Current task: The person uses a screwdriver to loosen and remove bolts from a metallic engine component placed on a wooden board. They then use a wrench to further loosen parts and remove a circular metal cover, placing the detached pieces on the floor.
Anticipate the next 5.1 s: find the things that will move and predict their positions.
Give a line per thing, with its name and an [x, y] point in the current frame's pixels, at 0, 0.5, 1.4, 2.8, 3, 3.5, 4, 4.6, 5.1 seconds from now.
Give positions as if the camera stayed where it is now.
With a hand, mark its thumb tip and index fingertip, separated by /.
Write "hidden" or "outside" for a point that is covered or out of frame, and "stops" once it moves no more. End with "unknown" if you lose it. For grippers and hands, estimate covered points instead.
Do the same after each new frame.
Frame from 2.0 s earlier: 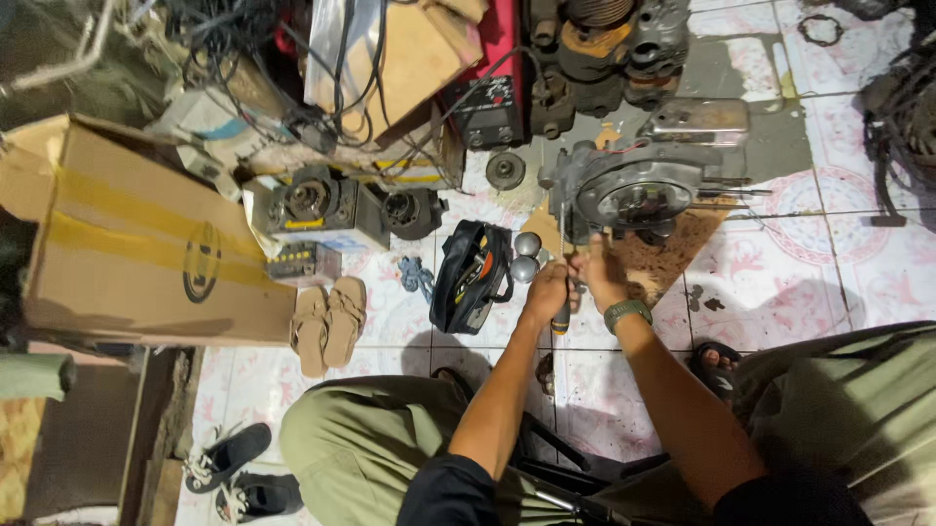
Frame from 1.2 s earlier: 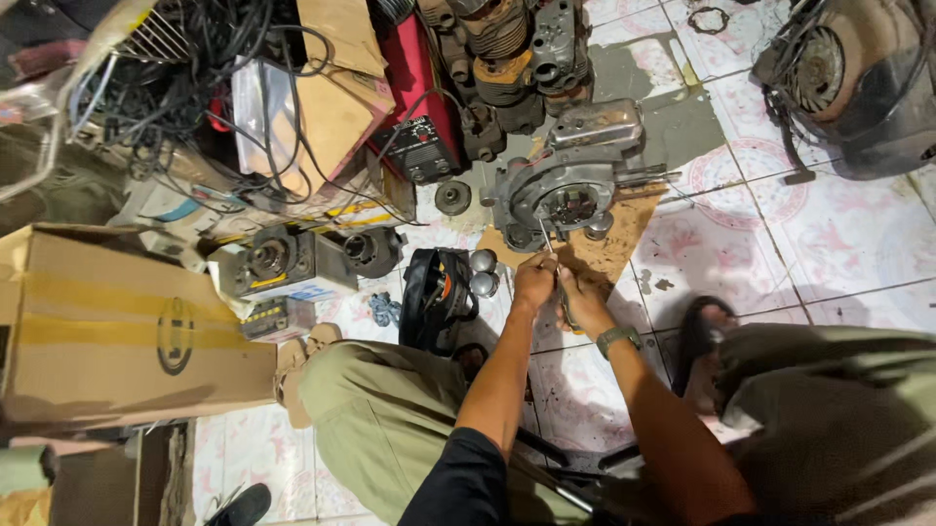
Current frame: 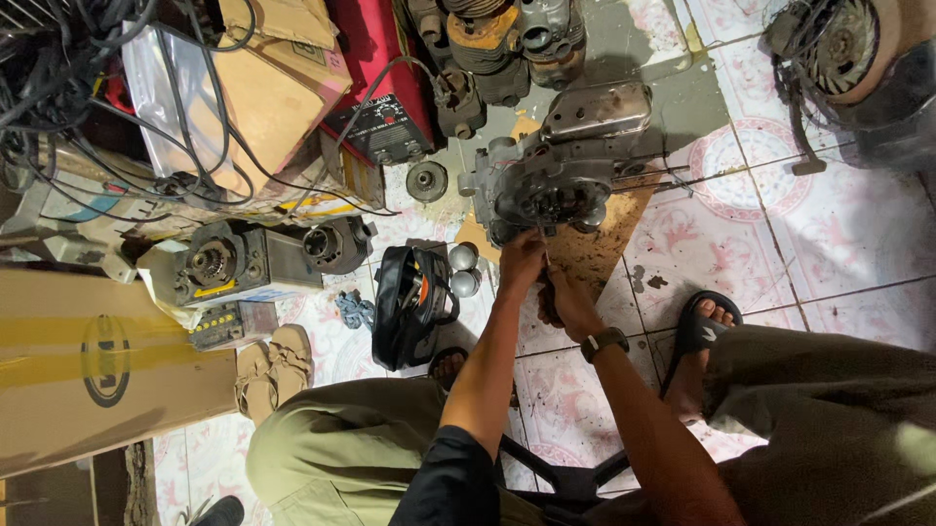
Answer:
screwdriver with black and yellow handle: [547, 272] [543, 279] [545, 293] [546, 278] stops
left hand: [540, 241]/[536, 230] [502, 207]/[481, 183] [491, 222]/[482, 221] [538, 230]/[541, 228] [538, 229]/[541, 234] [545, 226]/[545, 228] [540, 223]/[538, 225] stops
right hand: [546, 267]/[533, 295] [544, 265]/[531, 279] [535, 267]/[537, 290] [536, 253]/[544, 266] [535, 254]/[538, 263] [536, 254]/[542, 262] [526, 254]/[534, 261] stops

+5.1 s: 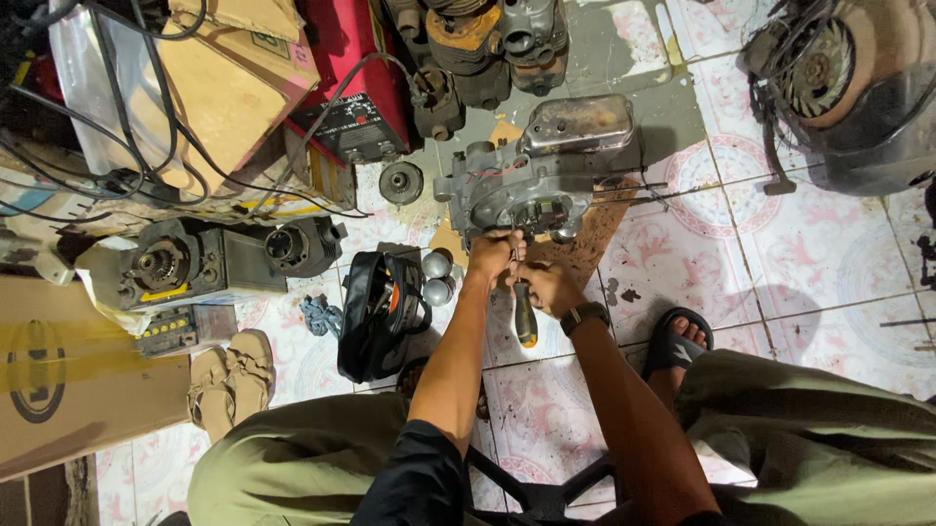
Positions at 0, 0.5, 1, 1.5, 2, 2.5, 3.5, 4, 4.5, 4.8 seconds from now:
left hand: [520, 233]/[517, 234] [510, 214]/[512, 228] [520, 217]/[516, 227] [524, 214]/[515, 223] [522, 223]/[520, 224] [515, 222]/[510, 221] [516, 222]/[517, 229] [516, 222]/[515, 233] [508, 234]/[509, 226] [495, 240]/[501, 240]
right hand: [509, 267]/[511, 276] [505, 264]/[510, 273] [515, 265]/[519, 275] [519, 266]/[519, 276] [518, 268]/[516, 276] [525, 272]/[519, 279] [515, 269]/[514, 272] [520, 266]/[516, 277] [515, 288]/[512, 290] [516, 291]/[512, 298]

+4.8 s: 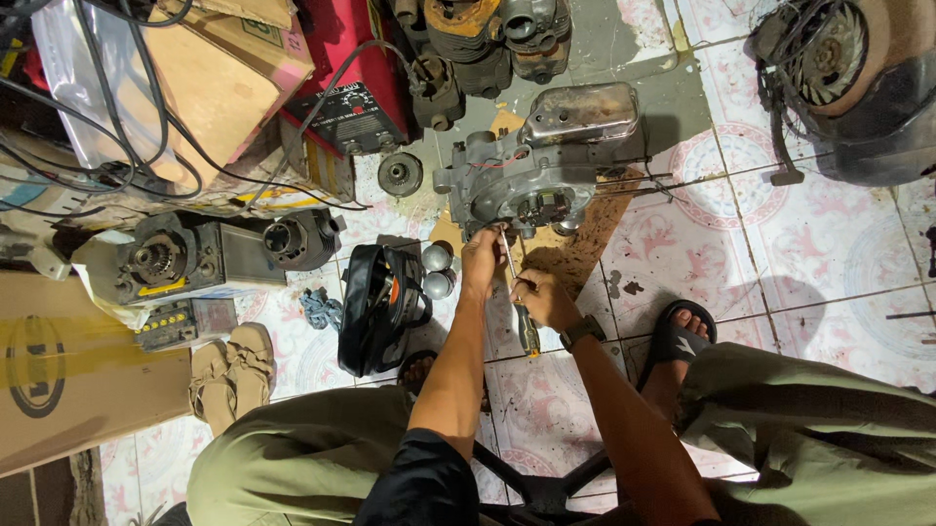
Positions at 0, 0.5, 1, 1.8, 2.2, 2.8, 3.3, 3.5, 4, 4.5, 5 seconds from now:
screwdriver with black and yellow handle: [518, 295] [523, 297] [556, 297] [536, 296] [543, 294] [569, 278] [570, 276] [571, 276] [571, 273] [573, 266] [575, 266]
left hand: [495, 233]/[501, 233] [501, 234]/[504, 229] [490, 251]/[494, 250] [485, 307]/[483, 313] [487, 289]/[485, 295] [565, 226]/[566, 230] [568, 224]/[568, 229] [570, 222]/[570, 228] [565, 217]/[564, 222] [534, 219]/[515, 186] [537, 240]/[518, 189]
right hand: [516, 285]/[512, 292] [517, 290]/[515, 294] [551, 296]/[550, 293] [536, 286]/[533, 293] [535, 279]/[534, 288] [558, 263]/[551, 262] [571, 262]/[563, 257] [570, 262]/[563, 256] [573, 256]/[552, 268] [570, 258]/[560, 255] [568, 263]/[562, 265]

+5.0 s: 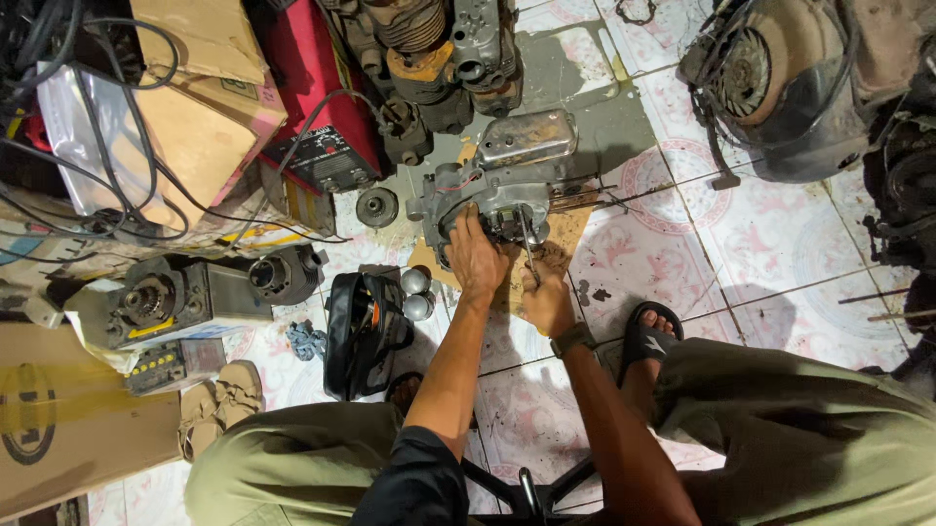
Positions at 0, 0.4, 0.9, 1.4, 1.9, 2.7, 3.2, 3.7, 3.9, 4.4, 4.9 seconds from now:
left hand: [497, 252]/[475, 207] [519, 228]/[517, 241] [531, 234]/[532, 236] [536, 230]/[534, 233] [531, 228]/[534, 233] [525, 230]/[532, 232] [526, 226]/[515, 227] [529, 226]/[514, 212] stops

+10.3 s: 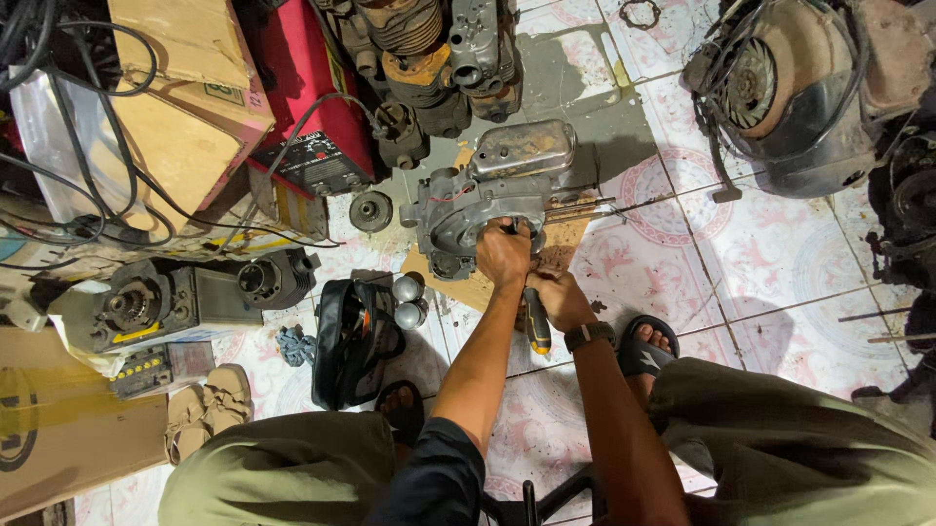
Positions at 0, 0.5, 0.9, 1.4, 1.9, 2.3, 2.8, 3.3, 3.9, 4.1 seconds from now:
right hand: [522, 268]/[522, 275] [526, 274]/[530, 285] [526, 273]/[536, 288] [525, 273]/[529, 282] [525, 295]/[529, 291] [521, 273]/[526, 283] [525, 272]/[529, 283] [529, 274]/[527, 283] [526, 283]/[526, 288] [530, 274]/[527, 282]

